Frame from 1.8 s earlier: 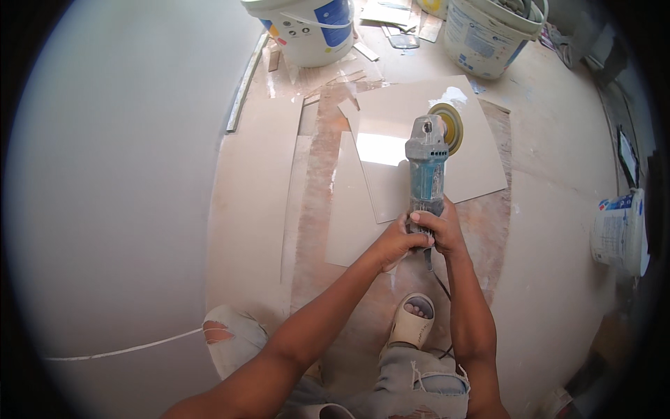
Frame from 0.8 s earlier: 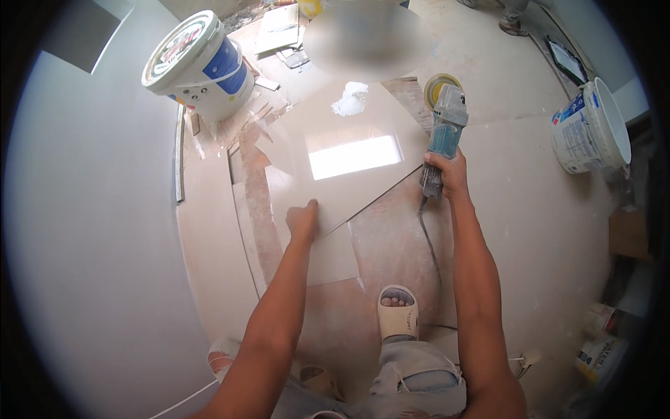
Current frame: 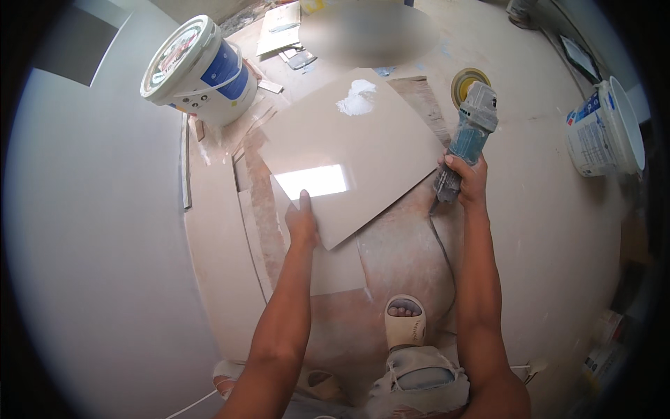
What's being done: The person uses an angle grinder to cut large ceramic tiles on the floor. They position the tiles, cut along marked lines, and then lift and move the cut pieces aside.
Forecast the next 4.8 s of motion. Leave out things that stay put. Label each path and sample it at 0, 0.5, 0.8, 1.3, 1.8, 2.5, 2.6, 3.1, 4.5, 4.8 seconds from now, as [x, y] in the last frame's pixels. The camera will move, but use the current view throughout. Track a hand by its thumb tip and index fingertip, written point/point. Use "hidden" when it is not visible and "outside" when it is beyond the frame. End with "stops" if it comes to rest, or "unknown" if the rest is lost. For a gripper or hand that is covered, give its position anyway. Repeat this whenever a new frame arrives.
blue angle grinder: [468, 136] [522, 228] [555, 289] [540, 315] [517, 296] [502, 293] [501, 293] [518, 283] [508, 287] [506, 279]
large beige notched tile: [351, 155] [330, 119] [346, 111] [337, 188] [332, 216] [326, 233] [326, 233] [323, 235] [324, 242] [323, 249]
left hand: [303, 190]/[305, 195] [264, 99]/[258, 111] [302, 52]/[262, 61] [242, 170]/[220, 160] [234, 206]/[218, 199] [241, 210]/[222, 204] [241, 208]/[222, 202] [246, 210]/[228, 204] [249, 216]/[230, 211] [251, 219]/[231, 215]
right hand: [448, 157]/[454, 146] [495, 262]/[503, 235] [523, 325]/[532, 293] [504, 363]/[521, 315] [496, 354]/[504, 305] [480, 354]/[497, 304] [482, 353]/[499, 302] [492, 347]/[507, 299] [484, 348]/[498, 305] [485, 340]/[500, 302]

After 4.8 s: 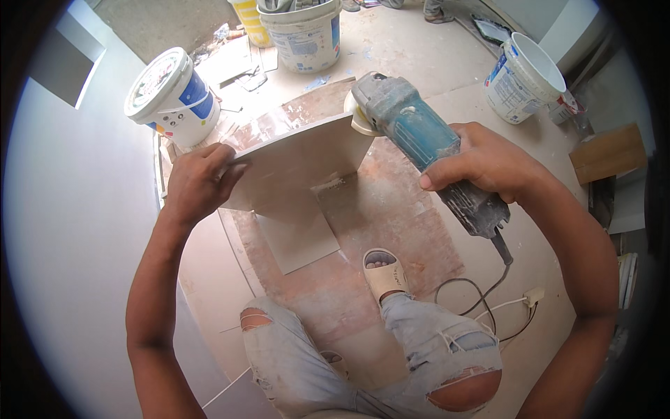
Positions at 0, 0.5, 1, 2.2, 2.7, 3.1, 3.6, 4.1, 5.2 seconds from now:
blue angle grinder: [423, 140] [371, 57] [283, 54] [473, 100] [436, 129] [436, 131] [472, 187] [473, 192] [474, 198]
large beige notched tile: [296, 168] [285, 161] [262, 172] [287, 159] [287, 156] [286, 157] [285, 154] [279, 157] [268, 159]
left hand: [239, 169]/[225, 165] [272, 152]/[232, 144] [297, 168]/[244, 150] [238, 150]/[219, 145] [225, 155]/[207, 155] [221, 157]/[206, 153] [209, 159]/[199, 155] [204, 160]/[196, 157] [201, 166]/[196, 163]
right hand: [430, 181]/[436, 171] [353, 88]/[356, 89] [250, 80]/[264, 83] [490, 118]/[454, 103] [445, 135]/[422, 133] [431, 146]/[434, 137] [474, 212]/[486, 191] [478, 211]/[487, 200] [468, 225]/[485, 212]

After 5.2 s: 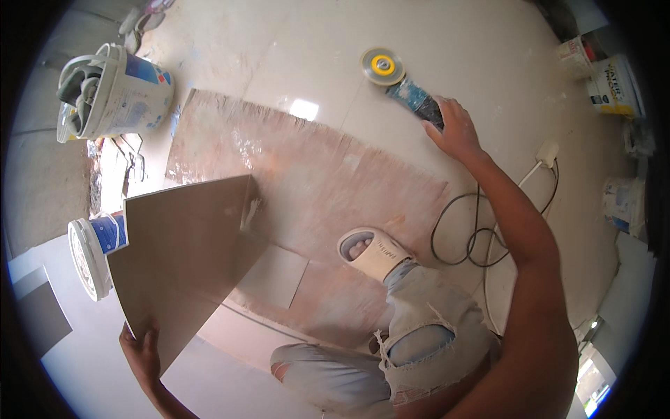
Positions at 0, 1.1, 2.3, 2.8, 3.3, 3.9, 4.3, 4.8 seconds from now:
large beige notched tile: [183, 257] [199, 255] [546, 270] [588, 301] [604, 308] [609, 330] [608, 330] [608, 338]
left hand: [151, 323]/[148, 320] [162, 314]/[157, 320] [539, 280]/[536, 248] [593, 299]/[595, 282] [610, 306]/[613, 297] [606, 339]/[610, 329] [607, 336]/[608, 330] [608, 343]/[610, 336]
right hand: [425, 131]/[435, 102] [360, 271]/[373, 275] outside outside [498, 418]/[495, 411] [534, 416]/[532, 415] [546, 406]/[544, 404] [553, 412]/[553, 410]

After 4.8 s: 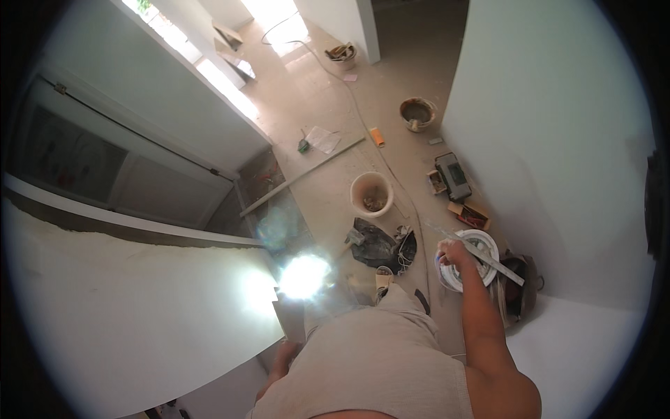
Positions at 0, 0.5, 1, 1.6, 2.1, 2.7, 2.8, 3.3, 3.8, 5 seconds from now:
large beige notched tile: [288, 317] [278, 268] [271, 216] [257, 200] [275, 225] [272, 216] [271, 215] [263, 186] [275, 118] [266, 113]
left hand: [303, 347]/[296, 348] [297, 291]/[291, 296] [263, 234]/[260, 242] [258, 209]/[259, 219] [276, 231]/[279, 238] [272, 224]/[276, 232] [272, 223]/[275, 231] [265, 193]/[264, 203] [275, 121]/[273, 135] [258, 99]/[256, 105]
right hand: [441, 247]/[439, 250] [449, 281]/[448, 284] [425, 138]/[428, 144] [368, 96]/[373, 102] [345, 86]/[351, 90] [330, 83]/[336, 87] [328, 82]/[334, 85] [328, 65]/[332, 68] [307, 79]/[308, 81] [271, 85]/[270, 84]

